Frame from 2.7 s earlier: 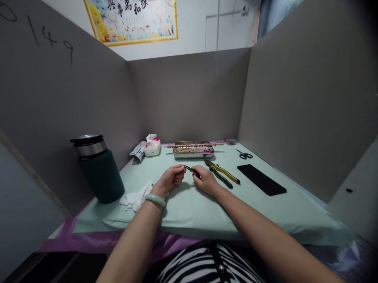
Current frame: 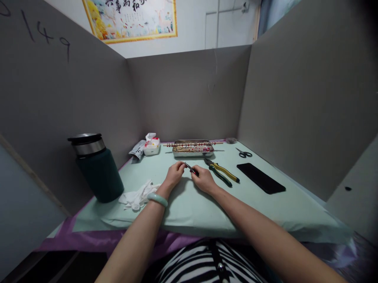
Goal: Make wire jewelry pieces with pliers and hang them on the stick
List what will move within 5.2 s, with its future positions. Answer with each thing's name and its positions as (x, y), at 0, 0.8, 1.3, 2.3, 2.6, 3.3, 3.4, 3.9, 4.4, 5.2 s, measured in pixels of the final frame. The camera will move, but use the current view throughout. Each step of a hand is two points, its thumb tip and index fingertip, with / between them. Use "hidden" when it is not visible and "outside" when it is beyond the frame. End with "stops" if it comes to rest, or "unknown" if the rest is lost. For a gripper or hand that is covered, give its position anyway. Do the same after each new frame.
small black-handled pliers: (195, 171) (196, 171) (195, 171) (196, 170) (197, 168) (200, 165) (198, 167) (196, 170) stops
right hand: (193, 173)/(190, 173) (193, 173)/(190, 173) (192, 173)/(190, 172) (193, 172)/(190, 172) (196, 170)/(193, 170) (198, 168)/(195, 168) (196, 169)/(194, 169) (193, 172)/(191, 171) (193, 173)/(190, 173) (196, 173)/(193, 173)

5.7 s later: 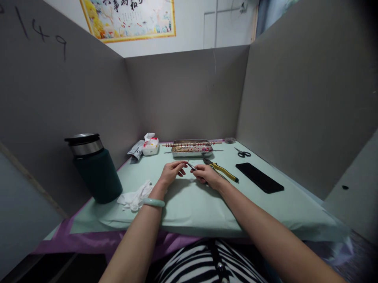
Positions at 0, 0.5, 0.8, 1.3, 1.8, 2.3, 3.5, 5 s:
left hand: (185, 164)/(188, 164) (186, 165)/(189, 162) (183, 162)/(187, 162) (179, 160)/(184, 165) (180, 160)/(182, 165) (178, 159)/(181, 164) (182, 162)/(186, 164) (185, 165)/(186, 164)
right hand: (194, 174)/(191, 173) (194, 171)/(191, 171) (193, 172)/(191, 172) (192, 176)/(189, 176) (192, 175)/(189, 174) (196, 171)/(189, 173) (197, 167)/(193, 172) (189, 171)/(188, 174)

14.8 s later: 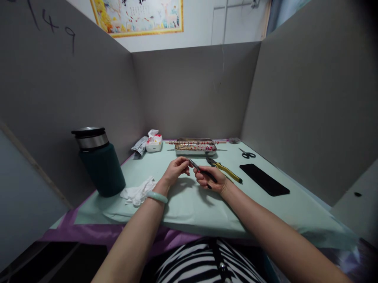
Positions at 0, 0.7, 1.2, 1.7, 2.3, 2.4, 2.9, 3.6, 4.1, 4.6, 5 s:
right hand: (199, 167)/(196, 171) (194, 169)/(191, 173) (194, 169)/(191, 173) (196, 169)/(191, 173) (194, 171)/(190, 174) (195, 170)/(190, 174) (192, 172)/(191, 175) (196, 169)/(192, 172) (196, 169)/(192, 172) (197, 168)/(193, 171) (194, 170)/(192, 174)

